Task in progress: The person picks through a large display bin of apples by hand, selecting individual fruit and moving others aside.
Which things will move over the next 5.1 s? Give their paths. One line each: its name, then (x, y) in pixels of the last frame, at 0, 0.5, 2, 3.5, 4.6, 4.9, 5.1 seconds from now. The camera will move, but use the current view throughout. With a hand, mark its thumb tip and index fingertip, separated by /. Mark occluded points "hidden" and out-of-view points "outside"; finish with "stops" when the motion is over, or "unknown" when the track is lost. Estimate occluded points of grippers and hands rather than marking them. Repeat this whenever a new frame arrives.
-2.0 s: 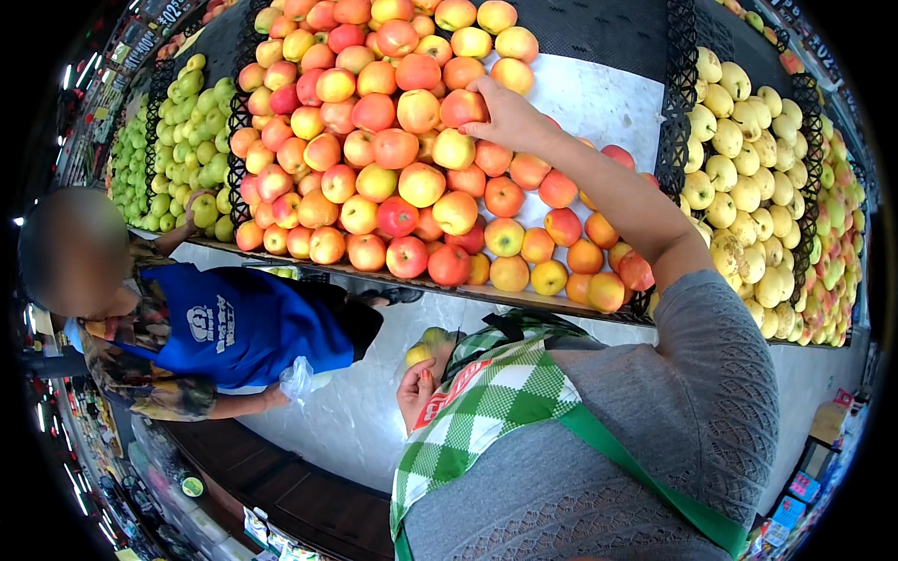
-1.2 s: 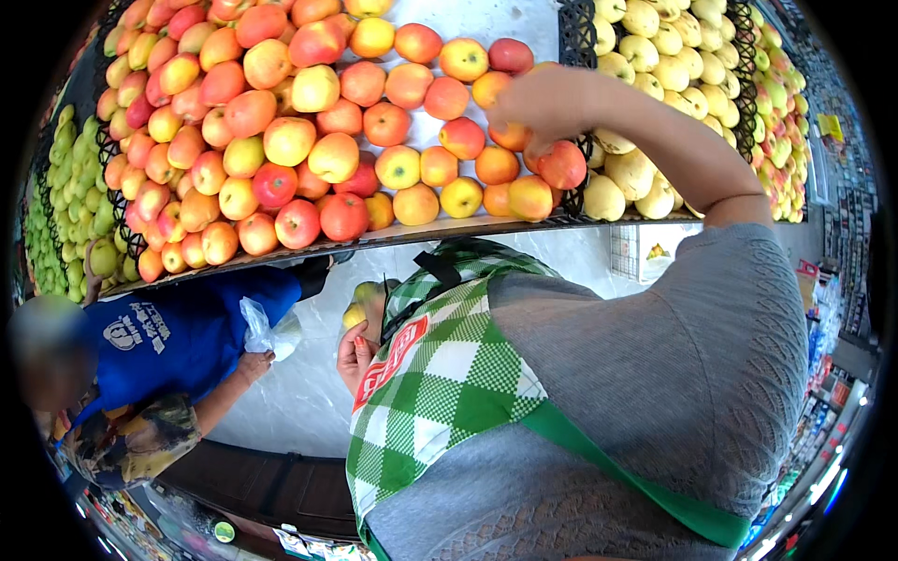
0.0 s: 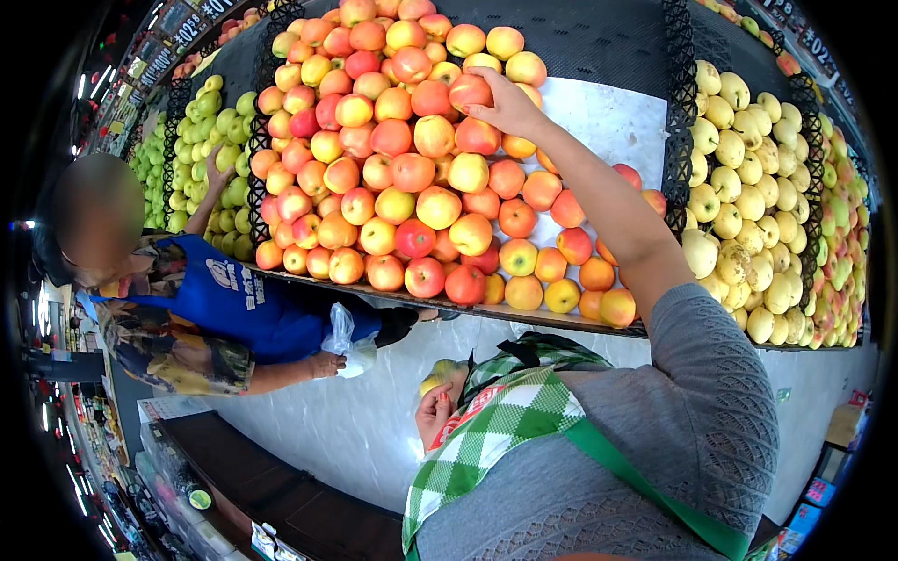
pinkish-red apple: (624, 178) hidden (537, 66) (457, 69) stops
orange-yellow apple: (651, 203) (651, 203) (651, 203) (643, 207) (464, 8) (462, 18) (458, 18)
clear plastic bag of fruit: (441, 379) (439, 380) (441, 370) (455, 364) (446, 373) stops
right hand: (465, 109)/(470, 69) (516, 110)/(513, 67) (542, 84)/(541, 52) (648, 221)/(639, 194) (459, 4)/(476, 2) (451, 10)/(467, 9) (454, 22)/(458, 16)

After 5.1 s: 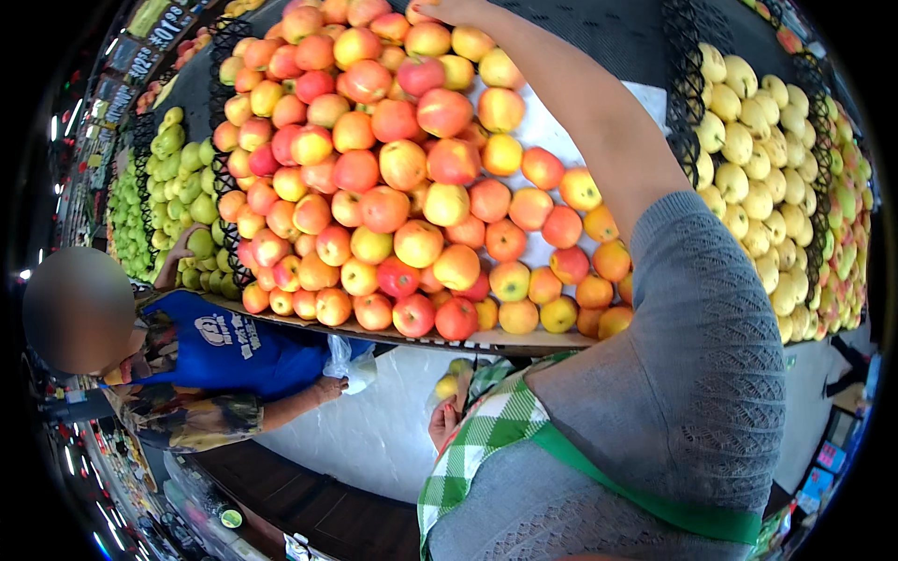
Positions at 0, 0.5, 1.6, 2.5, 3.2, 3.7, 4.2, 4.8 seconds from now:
yellow apple with red blush: (581, 188) (581, 188) (578, 168) (466, 22) (454, 17) (436, 20) stops
clear plastic bag of fruit: (452, 380) (452, 374) (450, 386) (457, 371) (458, 385) (441, 419) (441, 439) (490, 439)
left hand: (449, 406)/(455, 399) (440, 394)/(446, 386) (448, 396)/(455, 390) (454, 387)/(461, 382) (471, 388)/(475, 380) (428, 398)/(436, 386) (468, 428)/(475, 413) (485, 432)/(484, 419)
right hand: (419, 15)/(423, 7) (551, 128)/(542, 100) (580, 185)/(572, 151) (477, 2)/outside outside (480, 353)/(450, 334) (482, 435)/(460, 417) (527, 422)/(532, 422)

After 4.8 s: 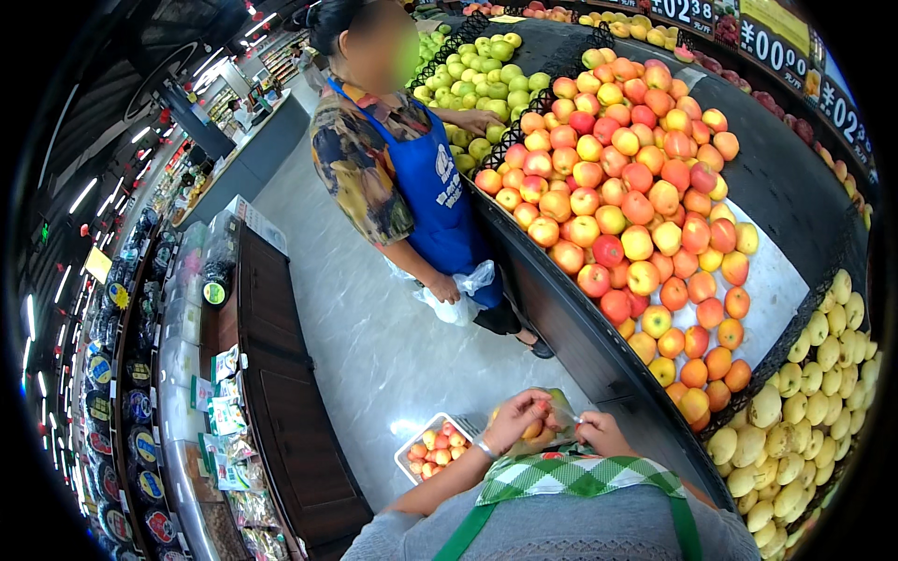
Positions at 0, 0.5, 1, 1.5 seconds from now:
clear plastic bag of fruit: (537, 419) (608, 448) (601, 429) (553, 425)
left hand: (544, 408)/(550, 401) (525, 457)/(538, 465) (565, 436)/(575, 433) (514, 411)/(525, 421)
right hand: (574, 431)/(575, 437) (604, 443)/(610, 451) (577, 471)/(579, 450) (676, 420)/(679, 404)

